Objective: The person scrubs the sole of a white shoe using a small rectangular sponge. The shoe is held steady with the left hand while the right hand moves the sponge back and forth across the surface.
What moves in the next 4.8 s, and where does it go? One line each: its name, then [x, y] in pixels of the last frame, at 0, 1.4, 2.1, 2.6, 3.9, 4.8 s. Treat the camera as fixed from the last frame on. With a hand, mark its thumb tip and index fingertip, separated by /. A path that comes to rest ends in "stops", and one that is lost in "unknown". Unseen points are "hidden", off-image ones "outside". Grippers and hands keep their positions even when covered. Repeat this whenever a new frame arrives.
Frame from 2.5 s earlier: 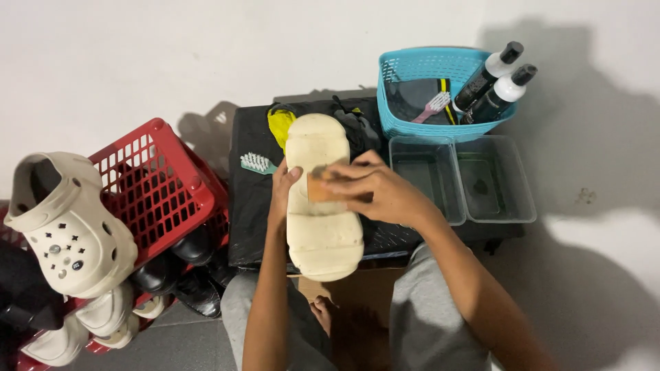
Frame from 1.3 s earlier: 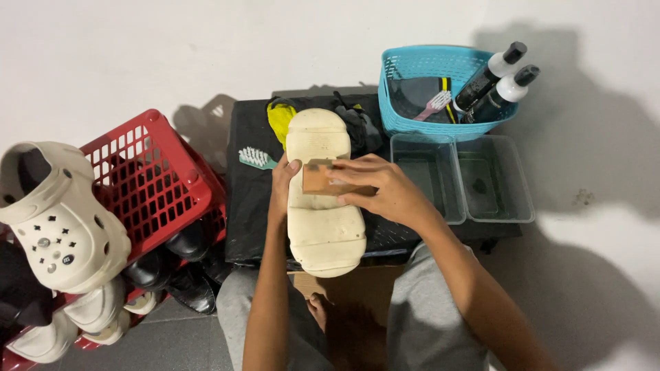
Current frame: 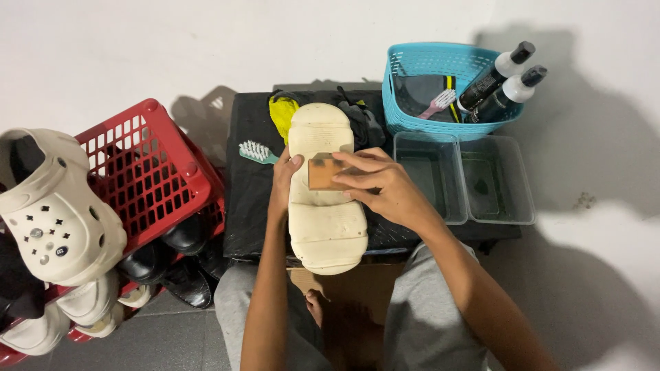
right hand: [346, 191]/[332, 177] [348, 201]/[330, 179] [352, 203]/[338, 174] [352, 184]/[338, 164] [352, 201]/[336, 180] [349, 191]/[333, 179]

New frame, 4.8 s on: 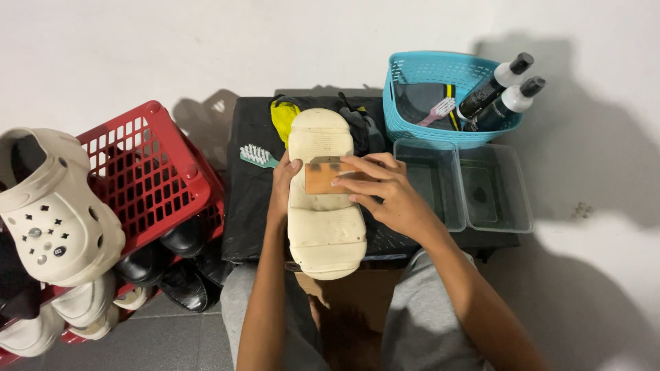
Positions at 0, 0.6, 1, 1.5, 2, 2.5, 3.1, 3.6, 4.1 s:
orange rectangular sponge: [330, 177] [326, 173] [326, 174] [335, 169] [331, 180] [322, 180] [323, 169] [324, 174] [320, 191]
left hand: [294, 160]/[296, 139] [293, 159]/[298, 137] [294, 158]/[298, 137] [294, 157]/[299, 137] [295, 157]/[298, 135] [279, 152]/[290, 145] [283, 151]/[301, 151] [300, 172]/[291, 150] [301, 175]/[290, 152]
right hand: [350, 193]/[334, 181] [344, 191]/[329, 179] [345, 196]/[333, 177] [353, 182]/[338, 172] [352, 200]/[339, 184] [336, 201]/[321, 182] [333, 191]/[319, 178] [337, 192]/[318, 181] [334, 205]/[318, 201]

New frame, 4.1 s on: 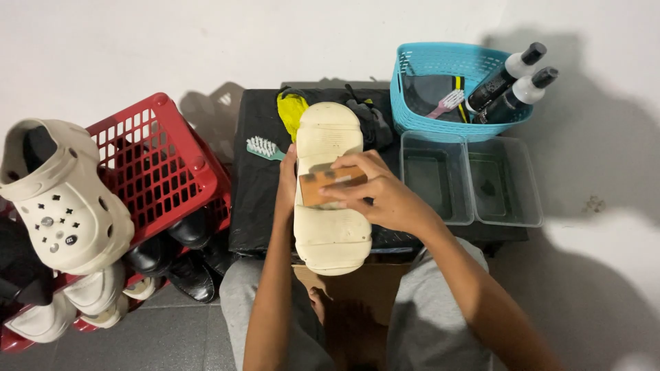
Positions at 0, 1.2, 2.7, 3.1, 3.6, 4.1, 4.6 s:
orange rectangular sponge: [326, 185] [330, 163] [327, 180] [337, 161] [334, 167] [343, 159] [335, 167]
left hand: [308, 170]/[296, 146] [307, 170]/[293, 147] [310, 165]/[302, 141] [307, 166]/[295, 144] [308, 165]/[296, 143] [285, 142]/[304, 143] [314, 166]/[300, 142]
right hand: [340, 200]/[324, 195] [340, 184]/[321, 169] [348, 190]/[321, 190] [354, 175]/[326, 177] [358, 184]/[320, 180] [362, 178]/[328, 173] [359, 187]/[321, 181]

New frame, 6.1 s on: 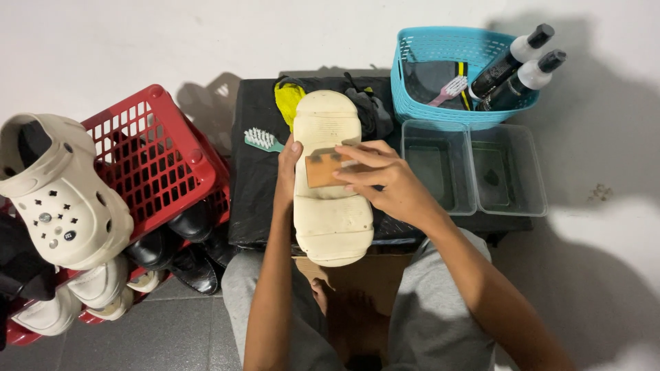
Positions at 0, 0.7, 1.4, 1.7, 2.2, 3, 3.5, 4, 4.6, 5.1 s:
orange rectangular sponge: [331, 168] [332, 171] [333, 176] [331, 178] [333, 155] [333, 171] [344, 151] [348, 154] [354, 159] [357, 158]
left hand: [296, 142]/[303, 120] [301, 147]/[306, 126] [300, 143]/[306, 124] [297, 142]/[303, 122] [292, 141]/[300, 122] [295, 140]/[306, 121] [308, 160]/[292, 137] [283, 140]/[304, 133] [281, 141]/[299, 139] [290, 133]/[311, 130]
right hand: [348, 183]/[333, 174] [347, 189]/[330, 177] [355, 186]/[330, 184] [353, 193]/[326, 189] [356, 167]/[322, 164] [355, 184]/[324, 185] [361, 170]/[327, 158] [368, 176]/[335, 160] [371, 176]/[341, 165] [374, 177]/[348, 168]

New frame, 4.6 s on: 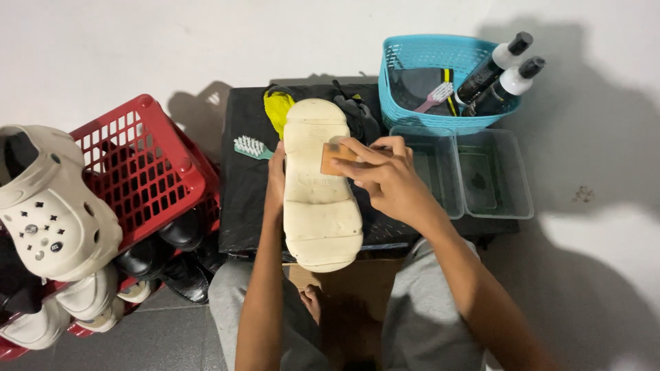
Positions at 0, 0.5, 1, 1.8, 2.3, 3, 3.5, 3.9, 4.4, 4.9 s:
orange rectangular sponge: [343, 161] [347, 160] [348, 176] [327, 168] [303, 180] [311, 176] [308, 165] [307, 157] [335, 167] [322, 167]
left hand: [272, 144]/[290, 141] [280, 136]/[301, 132] [283, 139]/[300, 135] [279, 151]/[288, 139] [299, 162]/[282, 139] [300, 171]/[285, 145] [305, 155]/[292, 134] [300, 163]/[286, 138] [308, 171]/[286, 143] [300, 167]/[288, 143]
right hand: [361, 178]/[331, 167] [364, 178]/[338, 170] [364, 191]/[342, 184] [354, 189]/[310, 173] [333, 198]/[289, 189] [332, 191]/[300, 191] [327, 184]/[292, 176] [323, 177]/[293, 173] [349, 186]/[331, 184] [337, 187]/[321, 173]

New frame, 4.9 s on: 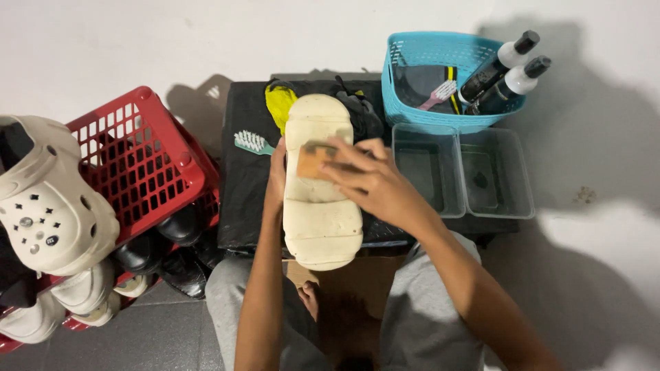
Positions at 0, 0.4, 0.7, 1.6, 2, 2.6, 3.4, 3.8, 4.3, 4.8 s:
orange rectangular sponge: [322, 164] [329, 158] [335, 161] [338, 151] [336, 153] [339, 159] [330, 183] [340, 161] [348, 175] [353, 163]
left hand: [299, 164]/[287, 140] [282, 148]/[284, 137] [280, 134]/[299, 132] [304, 166]/[282, 140] [288, 146]/[292, 133] [284, 130]/[294, 129] [289, 133]/[300, 126] [292, 156]/[296, 129] stops
right hand: [337, 184]/[321, 170] [343, 184]/[330, 173] [348, 182]/[335, 173] [353, 167]/[331, 160] [352, 171]/[333, 164] [350, 178]/[337, 166] [347, 196]/[330, 186] [355, 175]/[336, 164] [367, 191]/[350, 174] [368, 175]/[349, 161]

